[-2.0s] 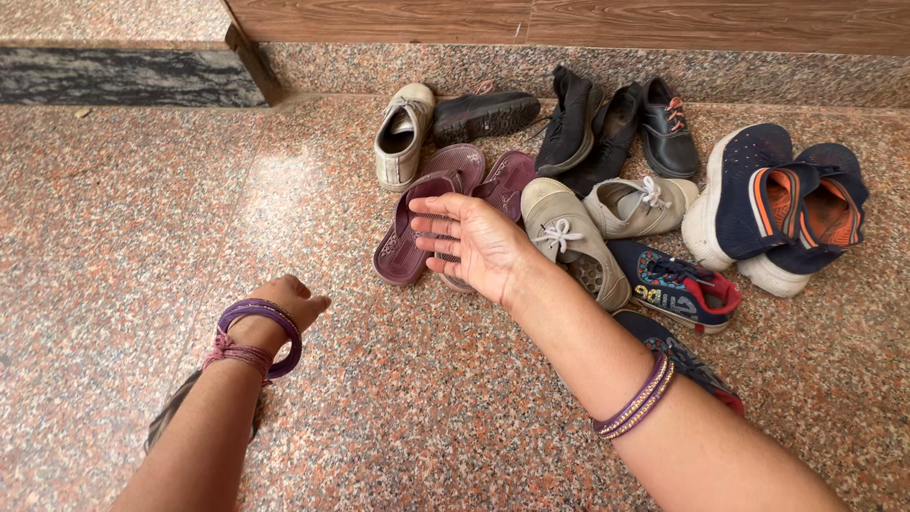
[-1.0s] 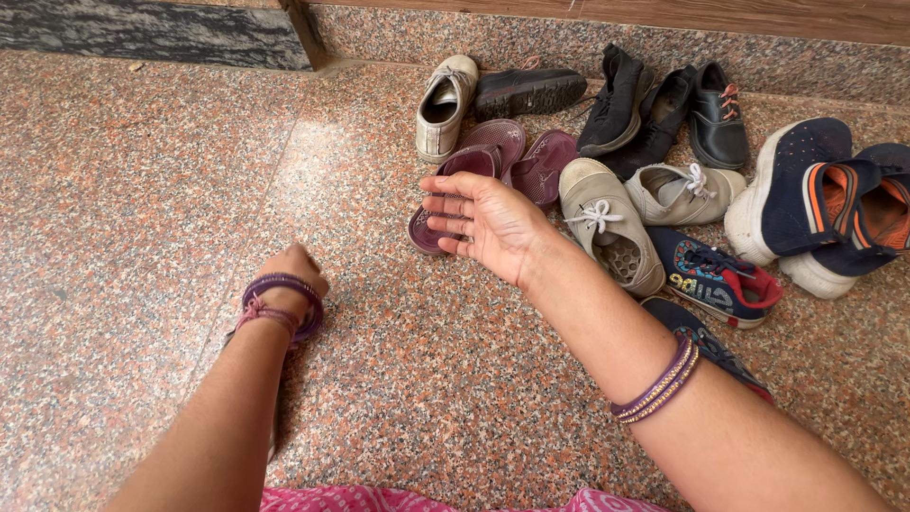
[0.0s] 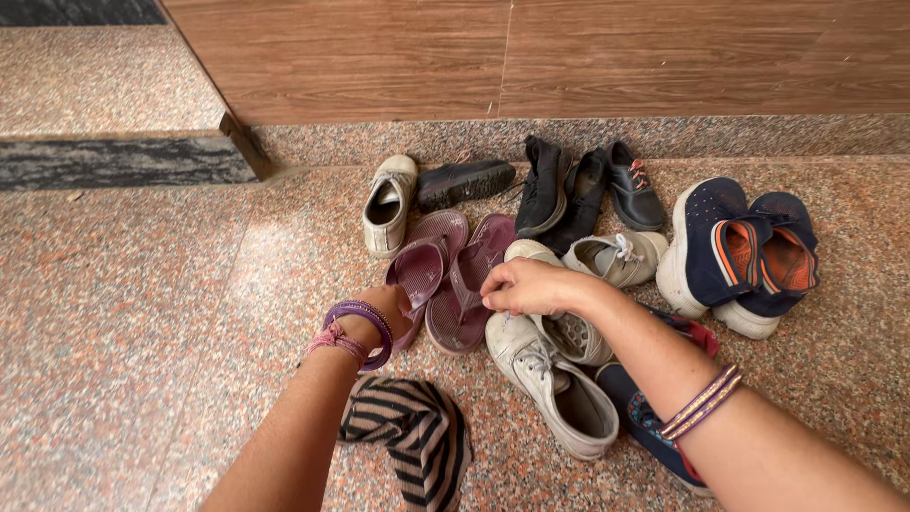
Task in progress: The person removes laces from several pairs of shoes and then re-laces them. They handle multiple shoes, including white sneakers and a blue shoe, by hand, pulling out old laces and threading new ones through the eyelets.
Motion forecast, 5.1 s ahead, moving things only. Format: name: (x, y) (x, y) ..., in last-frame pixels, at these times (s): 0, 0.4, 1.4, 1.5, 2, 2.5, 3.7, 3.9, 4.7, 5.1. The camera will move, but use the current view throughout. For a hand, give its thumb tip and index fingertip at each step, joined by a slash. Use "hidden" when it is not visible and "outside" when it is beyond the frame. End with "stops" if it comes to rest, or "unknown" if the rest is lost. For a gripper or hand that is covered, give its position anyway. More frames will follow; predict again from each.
purple flip-flop: (424, 267) (426, 260) (426, 260) (427, 259) (419, 274) (406, 266) (225, 240) (218, 273) stops
purple flip-flop: (468, 284) (468, 284) (480, 240) (478, 261) (467, 266) (461, 277) (276, 251) stops
off-white canvas sneaker: (388, 205) (388, 205) (388, 205) (388, 205) (388, 205) (388, 205) (388, 205) (388, 205) (400, 241) (416, 334)
left hand: (406, 321)/(407, 308) (421, 298)/(416, 286) (453, 281)/(443, 269) (461, 273)/(446, 262) (445, 291)/(434, 272) (449, 277)/(426, 272) (268, 250)/(232, 247) (347, 235)/(306, 199) (439, 301)/(429, 249) (402, 331)/(416, 328)
right hand: (489, 304)/(488, 298) (498, 308)/(493, 290) (500, 202)/(489, 205) (502, 219)/(493, 221) (437, 271)/(441, 278) (449, 283)/(450, 278) (385, 299)/(387, 306) (385, 299)/(389, 310) (452, 317)/(453, 318) (454, 329)/(454, 328)

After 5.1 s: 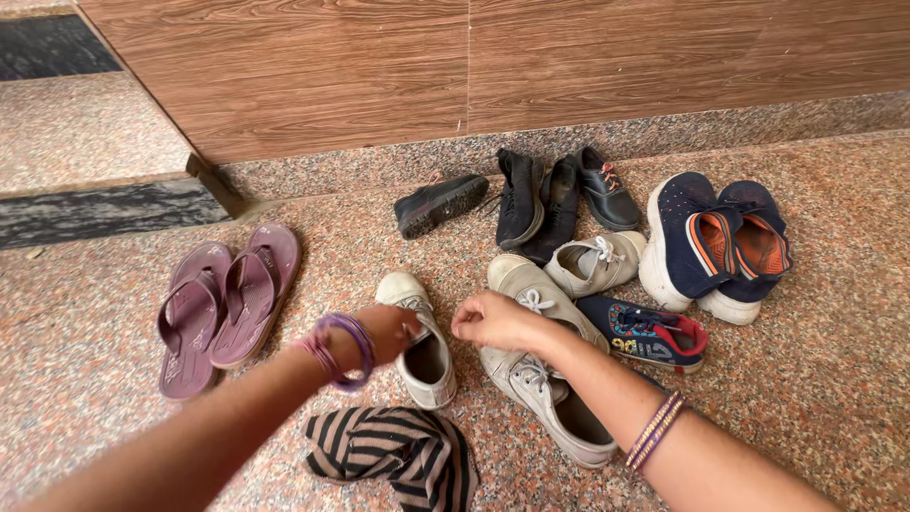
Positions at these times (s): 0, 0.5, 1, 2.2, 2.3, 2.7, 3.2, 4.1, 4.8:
off-white canvas sneaker: (419, 341) (438, 322) (436, 336) stops
grayish-white shoelace: (412, 307) (412, 307) (421, 308) (435, 294) (436, 281) (436, 302) (426, 305) (460, 301) (438, 303)
left hand: (405, 339)/(419, 335) (437, 336)/(406, 299) (433, 333)/(424, 289) (434, 323)/(429, 283) (436, 323)/(430, 279) (434, 328)/(426, 280) (430, 325)/(425, 286) (429, 320)/(427, 286) (426, 304)/(422, 288)
right hand: (457, 334)/(458, 332) (456, 344)/(466, 336) (431, 306)/(433, 289) (440, 269)/(439, 269) (441, 243)/(442, 242) (445, 242)/(449, 200) (439, 318)/(438, 299) (490, 239)/(497, 243) (440, 333)/(455, 316)

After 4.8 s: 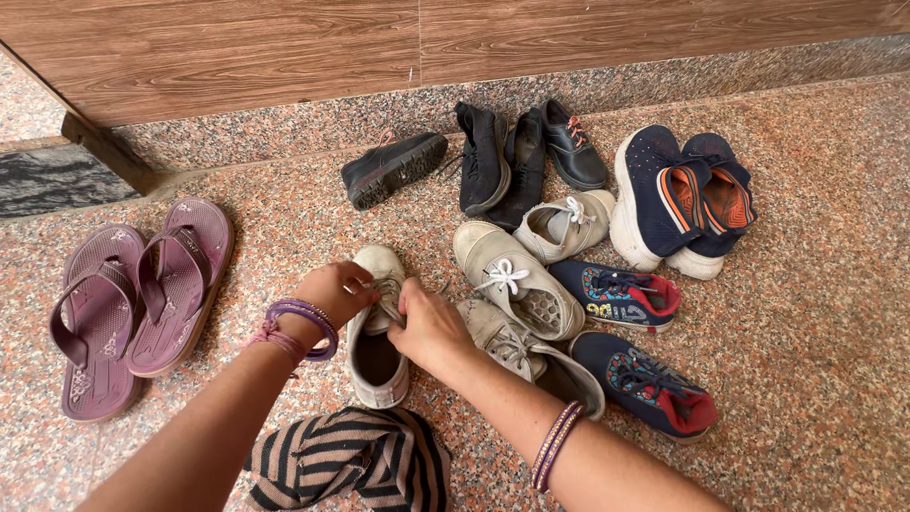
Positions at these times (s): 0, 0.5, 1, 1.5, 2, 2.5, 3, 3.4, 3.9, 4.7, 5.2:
off-white canvas sneaker: (378, 327) (393, 329) stops
grayish-white shoelace: (384, 292) (395, 293) (386, 298) (387, 294) (394, 294) (396, 289) (401, 296) (395, 297) (437, 258) (386, 301) (381, 298)
left hand: (371, 295)/(365, 278) (383, 296)/(375, 291) (336, 298)/(338, 286) (386, 312)/(372, 259) (393, 318)/(377, 265) (396, 323)/(382, 270) (395, 322)/(383, 270) (397, 322)/(384, 270) (395, 324)/(383, 276) (382, 329)/(379, 288) (384, 326)/(380, 287)
right hand: (392, 327)/(406, 306) (412, 335)/(422, 322) (421, 314)/(437, 307) (399, 294)/(395, 291) (407, 296)/(409, 294) (407, 290)/(403, 281) (410, 276)/(408, 278) (412, 299)/(415, 294) (429, 213)/(439, 218) (408, 310)/(402, 296) (384, 311)/(389, 298)

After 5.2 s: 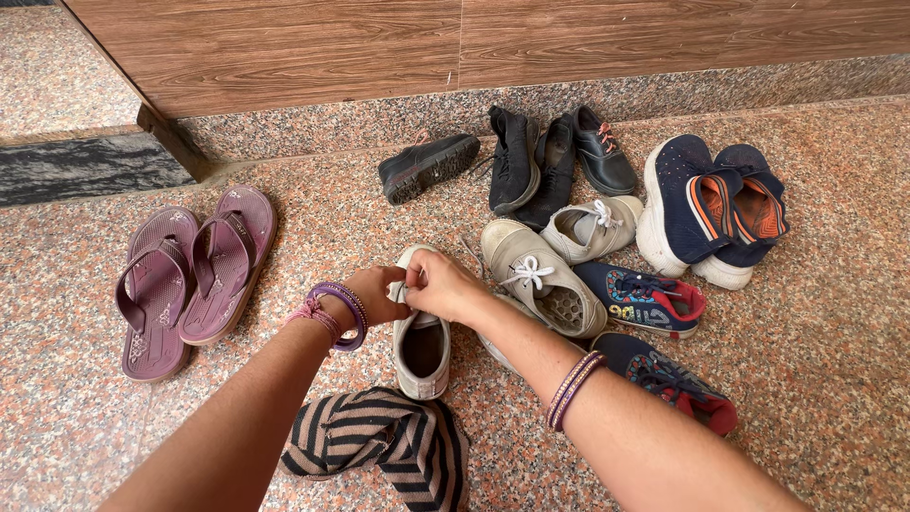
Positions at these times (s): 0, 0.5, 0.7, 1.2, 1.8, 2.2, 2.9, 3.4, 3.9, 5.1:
grayish-white shoelace: (408, 289) (416, 275) (412, 276) (415, 274) (419, 272) (419, 286) (397, 285) (421, 291) (417, 286) (440, 269)
left hand: (410, 315)/(408, 279) (407, 316)/(411, 281) (408, 317)/(413, 281) (412, 309)/(402, 292) (409, 267)/(409, 269) (417, 290)/(407, 280) (359, 237)/(343, 235) (435, 314)/(390, 282) (417, 298)/(389, 290) (416, 299)/(394, 292)
right hand: (411, 300)/(417, 288) (404, 266)/(404, 258) (414, 273)/(400, 257) (404, 271)/(384, 255) (412, 275)/(411, 243) (428, 319)/(436, 277) (434, 311)/(435, 277) (427, 282)/(423, 277) (425, 283)/(428, 277) (443, 240)/(459, 248)

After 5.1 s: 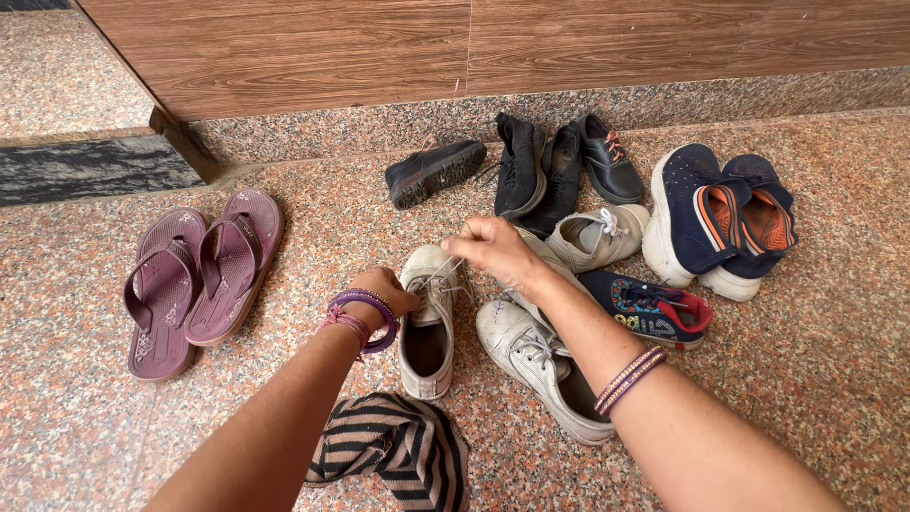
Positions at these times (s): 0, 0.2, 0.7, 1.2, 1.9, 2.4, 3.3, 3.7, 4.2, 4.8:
off-white canvas sneaker: (427, 321) (426, 322) (429, 321) (428, 321) (419, 311) (421, 314) (417, 317) (412, 338) stops
grayish-white shoelace: (444, 274) (440, 283) (438, 286) (419, 289) (422, 283) (428, 276) (401, 265) (420, 257) (427, 223) (408, 233)
left hand: (419, 304)/(397, 296) (421, 303)/(397, 297) (424, 304)/(403, 296) (421, 301)/(405, 294) (401, 290)/(395, 289) (413, 277)/(419, 267) (369, 224)/(373, 221) (421, 223)/(431, 215) (438, 256)/(436, 241) (403, 223)/(385, 239)
right hand: (447, 246)/(463, 254) (452, 273)/(457, 274) (457, 279)/(464, 281) (431, 292)/(432, 282) (451, 277)/(454, 277) (445, 286)/(448, 276) (438, 309)/(450, 300) (421, 272)/(433, 254) (446, 178)/(441, 180) (446, 247)/(438, 226)

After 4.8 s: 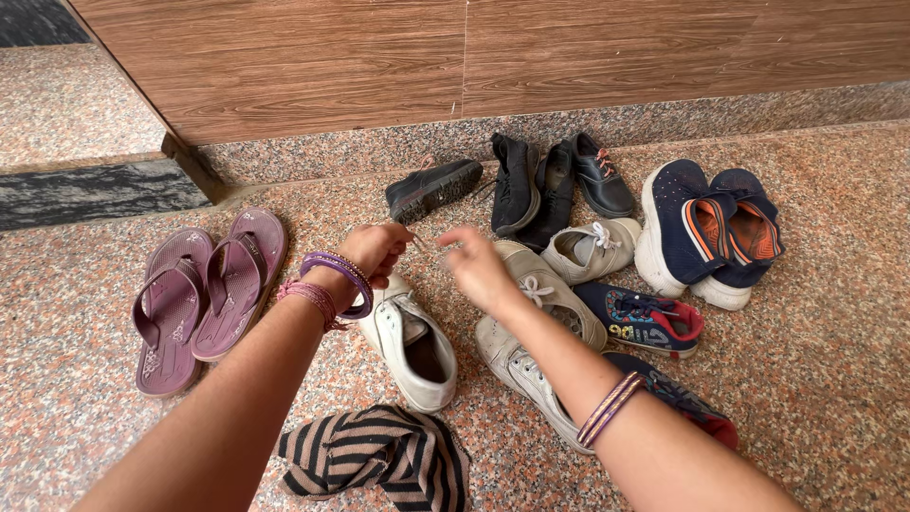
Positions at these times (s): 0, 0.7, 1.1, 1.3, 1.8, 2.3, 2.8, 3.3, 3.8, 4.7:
off-white canvas sneaker: (407, 338) (407, 338) (407, 338) (430, 322) (425, 302) (424, 304) (420, 298) (421, 295) (424, 299) (418, 302)
grayish-white shoelace: (412, 245) (414, 247) (407, 242) (419, 254) (429, 278) (429, 281) (428, 283) (439, 281) (445, 283) (436, 284)
left hand: (408, 235)/(390, 250) (421, 238)/(420, 238) (417, 296)/(403, 284) (428, 280)/(422, 281) (406, 275)/(416, 283) (399, 275)/(390, 275) (437, 289)/(436, 281) (433, 300)/(433, 293) (433, 300)/(431, 284) (412, 292)/(416, 283)
right hand: (449, 257)/(441, 238) (403, 260)/(400, 272) (402, 254)/(397, 267) (414, 254)/(405, 225) (434, 301)/(460, 287) (450, 287)/(451, 282) (447, 304)/(459, 282) (455, 294)/(453, 285) (455, 298)/(453, 289) (451, 298)/(446, 280)

